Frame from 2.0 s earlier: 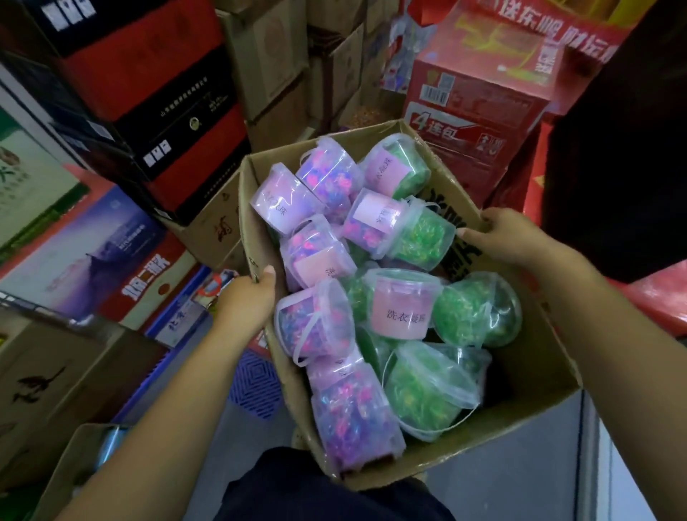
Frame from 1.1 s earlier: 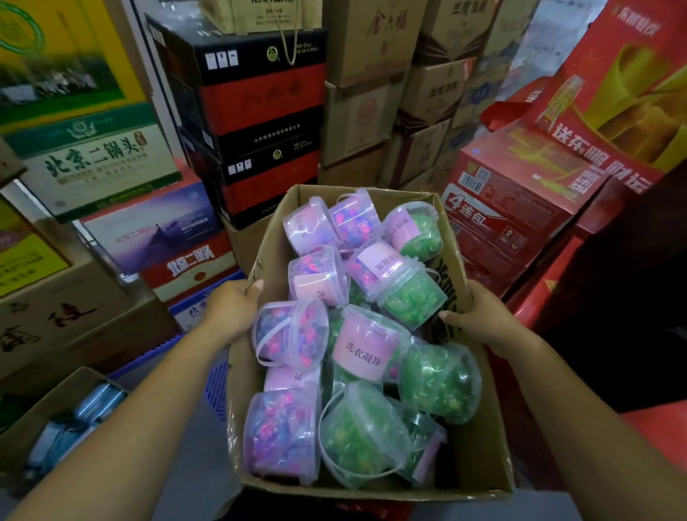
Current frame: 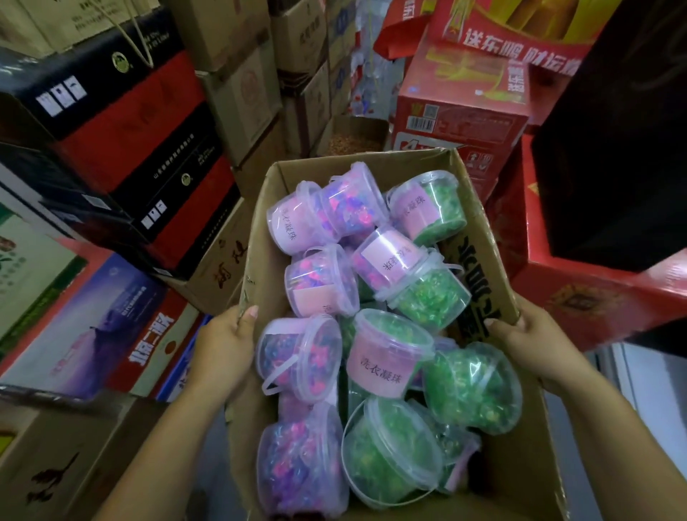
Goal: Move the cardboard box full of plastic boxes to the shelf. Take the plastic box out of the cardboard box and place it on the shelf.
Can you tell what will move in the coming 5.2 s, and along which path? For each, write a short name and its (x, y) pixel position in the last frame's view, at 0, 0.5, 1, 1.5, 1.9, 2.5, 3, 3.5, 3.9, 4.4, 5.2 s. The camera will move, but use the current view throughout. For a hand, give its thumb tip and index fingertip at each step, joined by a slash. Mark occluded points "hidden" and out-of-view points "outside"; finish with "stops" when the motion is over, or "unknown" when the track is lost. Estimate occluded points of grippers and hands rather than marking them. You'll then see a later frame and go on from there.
open cardboard box: (392, 344) (404, 395) outside outside outside hidden hidden hidden hidden hidden hidden
plastic tub of purple pods: (299, 357) (291, 425) outside outside outside hidden hidden hidden hidden hidden hidden
plastic tub of green pods: (472, 387) (499, 505) outside hidden hidden hidden hidden hidden hidden hidden hidden
green pod tub with pink label: (389, 352) (398, 429) outside outside hidden hidden hidden hidden hidden hidden hidden
plastic tub of green pods: (392, 449) outside outside outside outside hidden hidden hidden hidden hidden hidden
plastic tub of purple pods: (322, 281) (326, 337) outside outside hidden hidden hidden hidden hidden hidden hidden
purple pod tub with pink label: (386, 259) (413, 326) outside outside hidden hidden hidden hidden hidden hidden hidden
purple pod tub with pink label: (302, 219) (305, 259) outside outside hidden hidden hidden hidden hidden hidden hidden
plastic tub of purple pods: (355, 201) (376, 247) outside outside hidden hidden hidden hidden hidden hidden hidden
left hand: (252, 305)/(257, 322) (241, 354)/(246, 368) outside outside outside unknown
right hand: (487, 320)/(479, 286) (526, 412)/(524, 369) outside unknown

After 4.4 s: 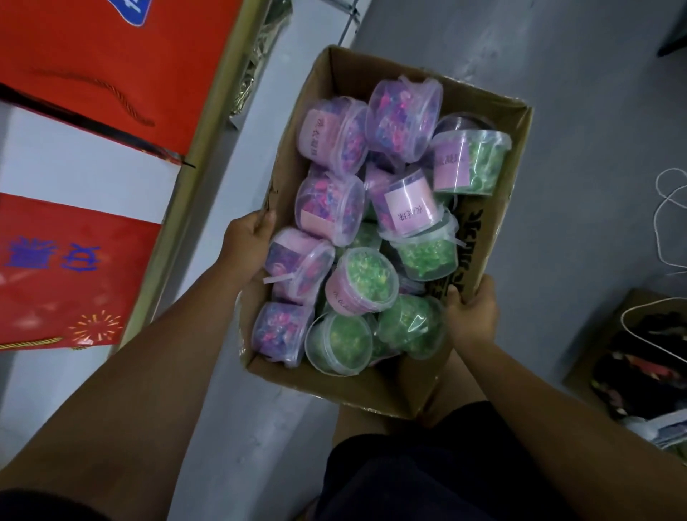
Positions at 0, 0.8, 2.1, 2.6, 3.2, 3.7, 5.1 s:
open cardboard box: (378, 231) (391, 219) stops
plastic tub of purple pods: (298, 265) (297, 270) outside hidden hidden hidden hidden
plastic tub of green pods: (412, 325) (400, 328) outside hidden hidden hidden hidden
left hand: (273, 214)/(272, 237) (304, 281)/(281, 269) outside unknown
right hand: (456, 290)/(465, 286) (392, 362)/(409, 299) outside unknown

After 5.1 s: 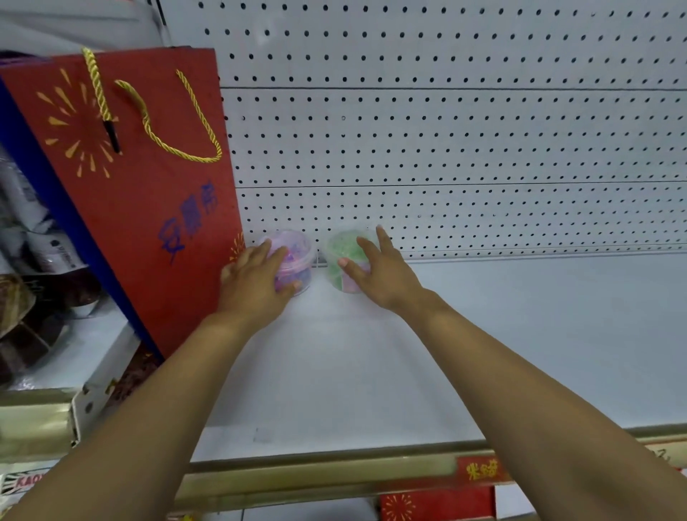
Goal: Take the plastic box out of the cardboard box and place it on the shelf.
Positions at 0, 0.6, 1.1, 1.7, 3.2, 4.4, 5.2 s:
green pod tub with pink label: hidden hidden hidden outside outside outside (465, 397)
plastic tub of green pods: outside outside outside outside outside outside (629, 478)
left hand: (298, 280)/(284, 246) (298, 279)/(285, 243) (382, 315)/(371, 274) outside outside outside (449, 384)/(441, 372)
right hand: (341, 258)/(361, 237) (340, 262)/(362, 231) (432, 326)/(470, 285) outside outside outside (615, 486)/(686, 426)

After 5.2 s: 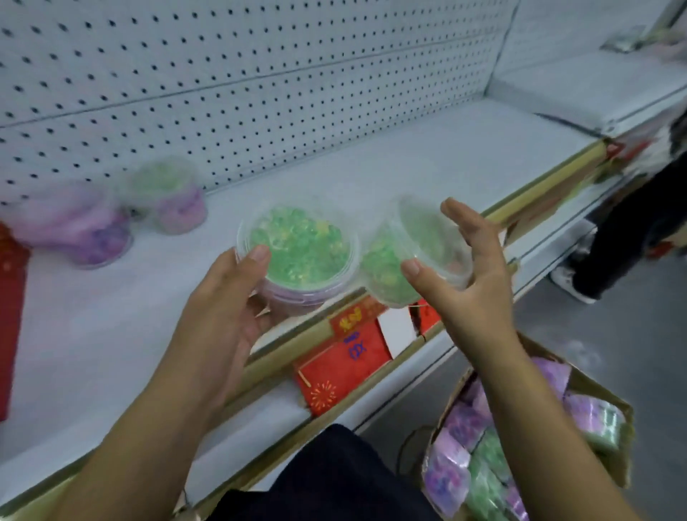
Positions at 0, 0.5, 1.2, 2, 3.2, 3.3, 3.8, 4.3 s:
green pod tub with pink label: (298, 258) (118, 295) (97, 303) (68, 276) hidden hidden hidden hidden
plastic tub of green pods: (413, 252) (218, 265) (217, 260) (179, 235) hidden hidden hidden hidden
left hand: (274, 249)/(279, 252) (64, 279)/(94, 278) (56, 297)/(60, 287) (101, 284)/(38, 263) (520, 435)/(479, 378) (543, 456)/(504, 400) (538, 429)/(516, 400) (527, 413)/(494, 384)
right hand: (408, 264)/(443, 207) (197, 288)/(221, 217) (200, 298)/(244, 210) (154, 263)/(212, 193) (574, 438)/(580, 390) (605, 465)/(612, 418) (599, 471)/(616, 448) (539, 432)/(571, 424)

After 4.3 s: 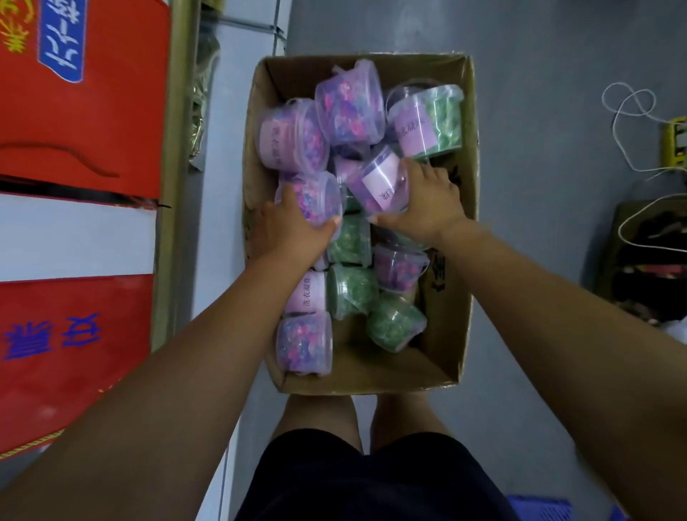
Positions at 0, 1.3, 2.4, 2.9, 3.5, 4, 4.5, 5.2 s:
plastic tub of purple pods: (309, 201) (182, 478) hidden hidden hidden hidden hidden hidden
purple pod tub with pink label: (380, 182) (409, 363) hidden hidden hidden hidden hidden hidden
left hand: (341, 216)/(293, 192) (233, 460)/(56, 481) unknown
right hand: (370, 218)/(405, 162) (444, 446)/(455, 274) unknown

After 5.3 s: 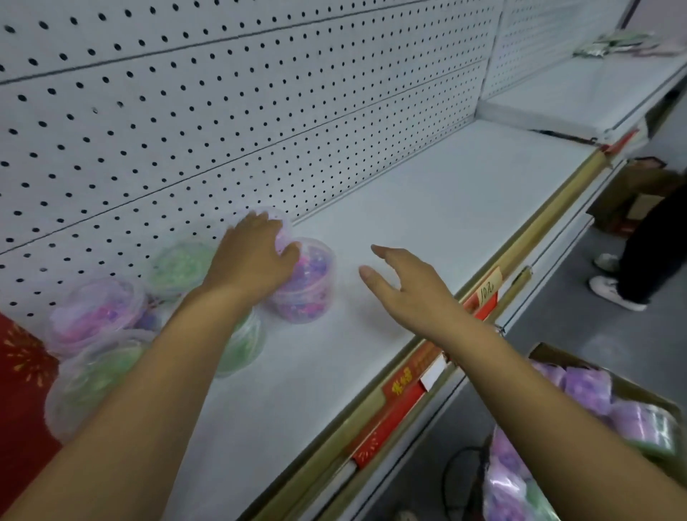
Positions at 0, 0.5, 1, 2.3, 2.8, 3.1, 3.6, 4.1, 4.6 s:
purple pod tub with pink label: (547, 376) (547, 376) (547, 376) (547, 378) (558, 382) (579, 407) outside outside (403, 319)
plastic tub of purple pods: (587, 389) (587, 389) (587, 389) (587, 384) (591, 395) (619, 401) (643, 514) (627, 488) (494, 303)
left hand: (299, 241)/(279, 224) (505, 328)/(474, 283) outside (568, 393)/(533, 376) (568, 386)/(560, 392) (583, 410)/(582, 426) outside outside (378, 324)/(364, 380)
right hand: (364, 266)/(374, 243) (558, 338)/(573, 297) outside (596, 377)/(597, 385) (608, 392)/(621, 401) (639, 406)/(678, 415) outside outside (542, 305)/(537, 291)

